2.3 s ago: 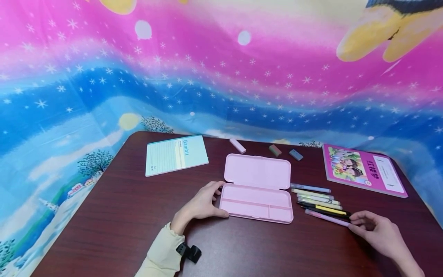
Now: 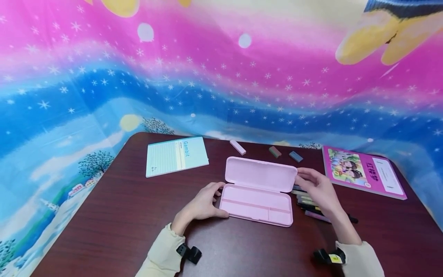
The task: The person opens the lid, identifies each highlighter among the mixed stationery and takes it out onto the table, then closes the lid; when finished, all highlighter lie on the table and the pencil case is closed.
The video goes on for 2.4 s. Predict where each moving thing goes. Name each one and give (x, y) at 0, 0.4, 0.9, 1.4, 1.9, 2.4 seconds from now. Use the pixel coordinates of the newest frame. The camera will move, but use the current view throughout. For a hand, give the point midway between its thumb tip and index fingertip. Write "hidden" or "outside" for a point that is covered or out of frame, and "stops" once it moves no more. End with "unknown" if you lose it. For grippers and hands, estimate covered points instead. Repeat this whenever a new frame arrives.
left hand: (224, 199) (224, 198) (221, 196) (219, 189) (222, 195) (223, 195)
right hand: (292, 173) (296, 186) (289, 197) (284, 200) (281, 197) (280, 197)

